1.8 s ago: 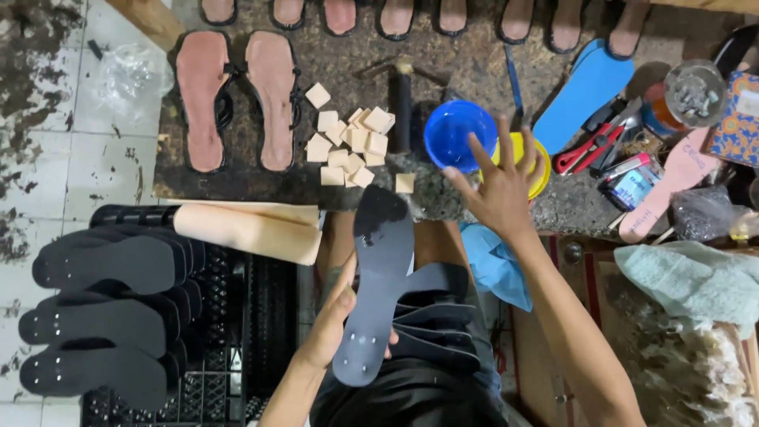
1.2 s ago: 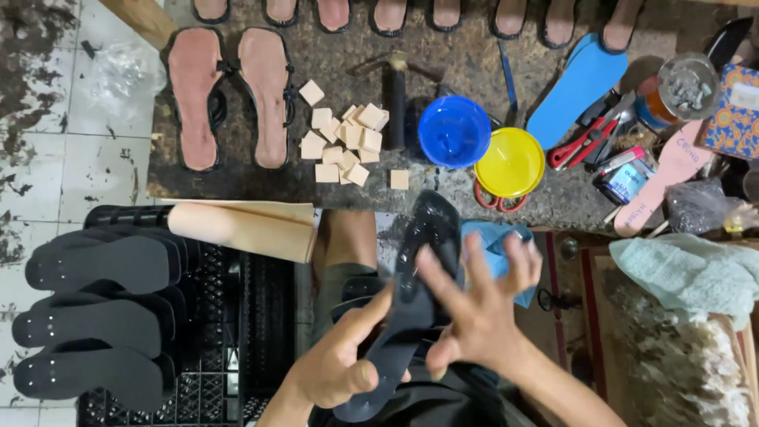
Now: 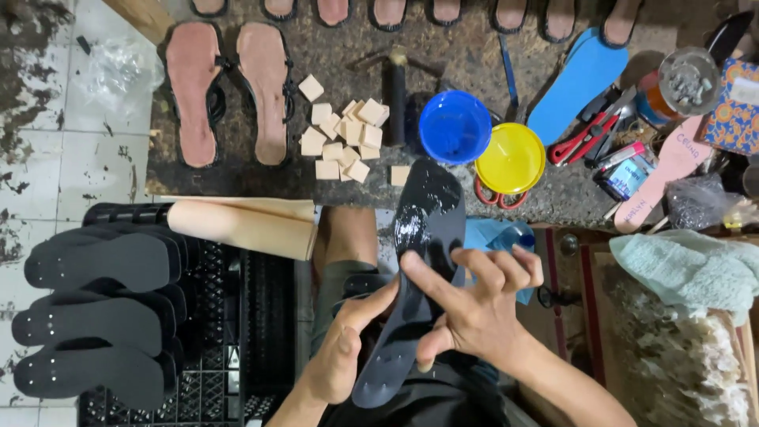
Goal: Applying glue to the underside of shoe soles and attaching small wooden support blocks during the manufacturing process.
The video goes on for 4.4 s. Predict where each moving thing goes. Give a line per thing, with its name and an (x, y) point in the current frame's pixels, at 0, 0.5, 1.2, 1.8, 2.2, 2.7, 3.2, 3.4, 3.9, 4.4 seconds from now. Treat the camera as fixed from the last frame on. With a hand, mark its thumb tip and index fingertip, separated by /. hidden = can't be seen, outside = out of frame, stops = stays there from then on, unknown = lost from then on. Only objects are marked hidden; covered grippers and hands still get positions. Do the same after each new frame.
black shoe sole: (415, 282) (417, 259) (411, 245) (379, 250) (375, 230) (413, 218) (417, 220) (422, 219) (409, 270) (402, 307)
left hand: (348, 329)/(429, 280) (321, 302)/(399, 264) (317, 275)/(398, 243) (332, 261)/(376, 237) (308, 250)/(369, 228) (332, 263)/(398, 236) (332, 257)/(404, 232) (333, 251)/(407, 230) (398, 330)/(392, 247) (361, 283)/(396, 230)
right hand: (418, 363)/(408, 256) (406, 397)/(401, 290) (397, 392)/(391, 297) (434, 163)/(450, 121) (470, 173)/(455, 167) (408, 372)/(395, 271) (408, 391)/(384, 308) (412, 375)/(376, 316) (446, 344)/(402, 278) (408, 355)/(378, 276)

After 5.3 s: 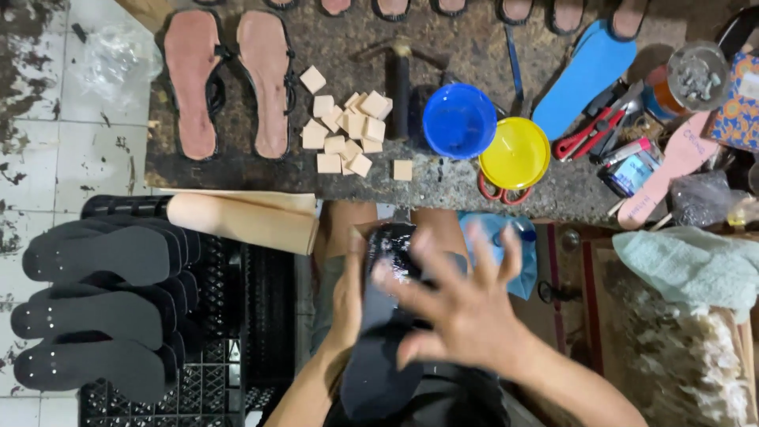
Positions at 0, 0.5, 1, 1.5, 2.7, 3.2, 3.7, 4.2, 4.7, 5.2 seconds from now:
black shoe sole: (384, 323) (378, 319) (380, 321) (362, 289) (393, 300) (388, 294) (359, 311) (320, 302) (322, 302) (324, 309)
small square wooden block: (402, 170) (402, 170) (402, 170) (402, 170) (402, 170) (402, 170) (402, 170) (407, 163) (410, 157) (413, 153)
left hand: (356, 255)/(364, 231) (383, 275)/(353, 230) (385, 268)/(361, 226) (368, 230)/(381, 226) (376, 244)/(382, 221) (369, 238)/(399, 228) (373, 245)/(384, 223) (327, 230)/(342, 218) (302, 229)/(320, 220) (301, 225)/(321, 220)
right hand: (396, 371)/(379, 280) (408, 368)/(389, 269) (388, 368)/(374, 277) (436, 150)/(456, 134) (394, 384)/(385, 299) (450, 322)/(410, 280) (378, 301)/(374, 248) (360, 183)/(365, 148) (376, 177)/(371, 135) (389, 188)/(371, 153)

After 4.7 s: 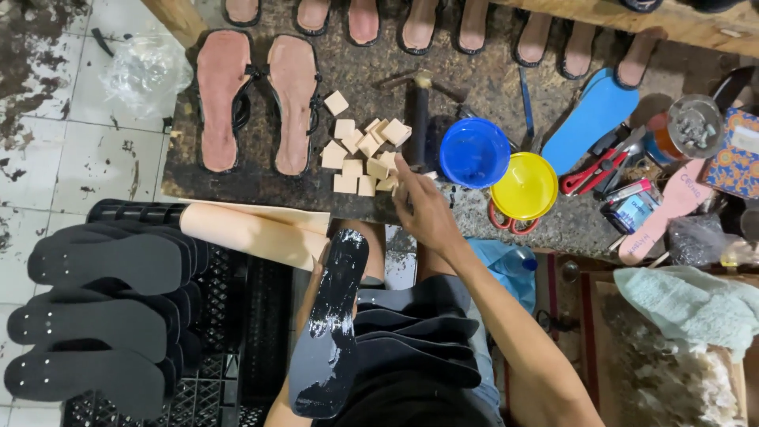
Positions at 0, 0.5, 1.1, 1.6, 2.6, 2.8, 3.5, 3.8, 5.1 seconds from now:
black shoe sole: (330, 323) (331, 329) (330, 328) (332, 326) (329, 324) (327, 312) (344, 254) (351, 246) (369, 279)
left hand: (314, 248)/(331, 240) (312, 244)/(332, 240) (309, 255)/(328, 254) (307, 261)/(326, 263) (318, 265)/(338, 274) (314, 262)/(334, 269) (324, 217)/(349, 200) (331, 215)/(342, 191) (345, 223)/(384, 226)
right hand: (393, 202)/(393, 164) (406, 215)/(393, 181) (394, 213)/(386, 178) (393, 220)/(381, 174) (369, 202)/(375, 166) (369, 202)/(377, 162) (380, 195)/(377, 167) (389, 193)/(388, 163) (443, 245)/(477, 184)

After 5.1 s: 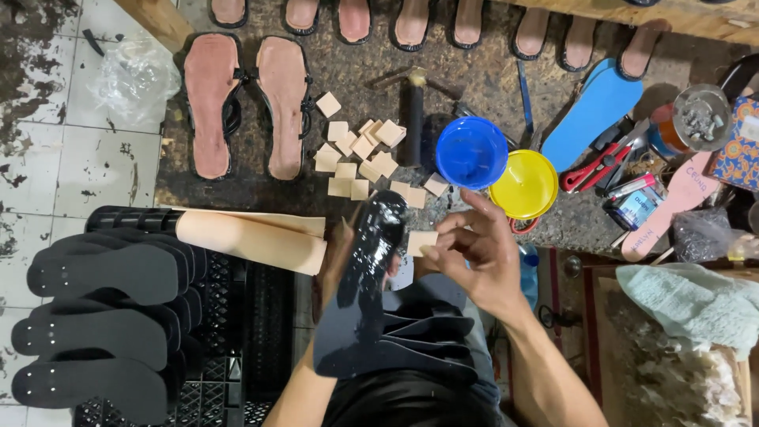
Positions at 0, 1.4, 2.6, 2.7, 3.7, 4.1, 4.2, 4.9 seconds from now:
black shoe sole: (361, 285) (385, 323) (379, 309) (382, 313) (372, 297) (384, 285) (396, 288) (402, 290)
small square wooden block: (422, 243) (421, 264) (412, 245) (417, 250) (390, 227) (409, 213) (422, 213) (428, 212)
left hand: (335, 228)/(375, 230) (380, 269)/(405, 238) (371, 251)/(409, 235) (382, 266)/(412, 245) (354, 263)/(398, 242) (367, 258)/(412, 239) (369, 255)/(417, 236) (382, 271)/(419, 236)
right hand: (433, 252)/(467, 190) (416, 264)/(438, 204) (506, 259)/(462, 231) (468, 299)/(433, 247) (448, 188)/(463, 169) (490, 295)/(454, 245) (452, 366)/(411, 282) outside/(396, 315)

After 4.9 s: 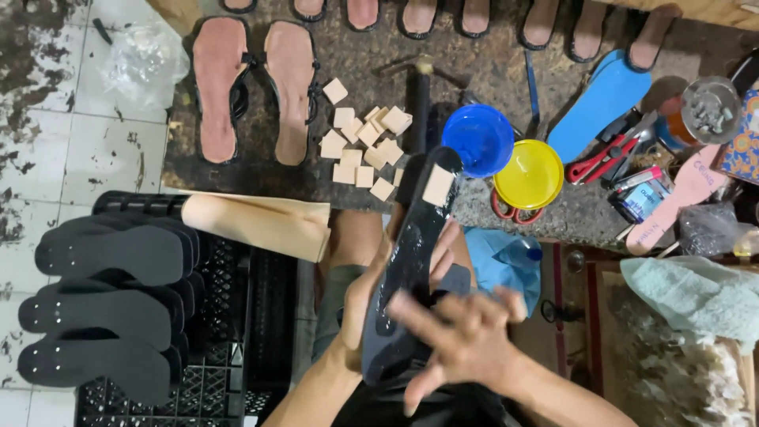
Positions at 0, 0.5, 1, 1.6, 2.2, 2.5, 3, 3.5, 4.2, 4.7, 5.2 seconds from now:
black shoe sole: (409, 263) (411, 247) (416, 251) (396, 236) (398, 227) (399, 229) (395, 220) (444, 178) (462, 183) (477, 154) (334, 138)
small square wooden block: (438, 185) (437, 165) (444, 169) (415, 151) (410, 147) (424, 145) (417, 142) hidden hidden hidden (408, 201)
left hand: (390, 242)/(428, 210) (389, 228)/(412, 184) (396, 226)/(434, 193) (368, 208)/(407, 176) (369, 196)/(387, 159) (375, 195)/(430, 177) (367, 193)/(410, 160) (392, 201)/(400, 160) (432, 199)/(422, 158) (420, 190)/(418, 158) (376, 198)/(385, 170)
right hand: (404, 410)/(402, 288) (402, 413)/(383, 321) (408, 397)/(395, 273) (387, 407)/(380, 298) (406, 423)/(367, 317) (438, 367)/(413, 263) (397, 420)/(371, 313) (464, 356)/(452, 307) (496, 208)/(562, 187) (541, 222)/(600, 214) (426, 266)/(493, 206)

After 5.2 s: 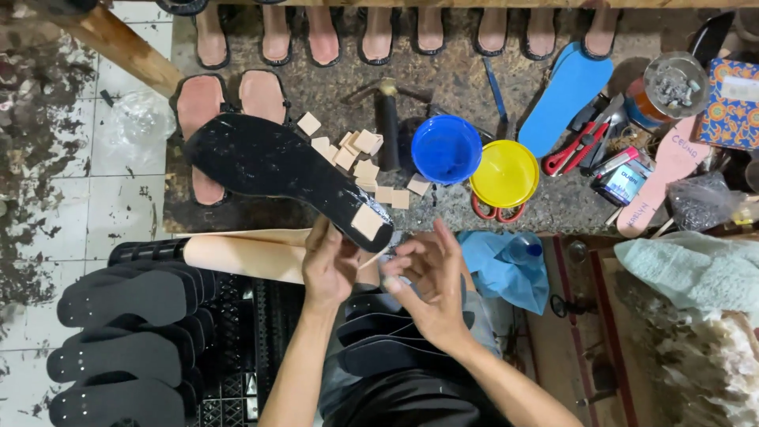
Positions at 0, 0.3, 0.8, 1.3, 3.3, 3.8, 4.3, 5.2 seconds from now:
black shoe sole: (291, 176) (304, 177) (304, 193) (415, 217) hidden hidden hidden hidden
small square wooden block: (368, 222) (371, 203) (369, 231) (480, 288) hidden hidden hidden hidden
left hand: (337, 223)/(343, 196) (345, 215)/(341, 186) (335, 240)/(334, 210) (437, 286)/(449, 247) unknown
right hand: (390, 280)/(442, 215) (380, 250)/(435, 208) (418, 267)/(469, 222) (456, 321)/(563, 266) unknown

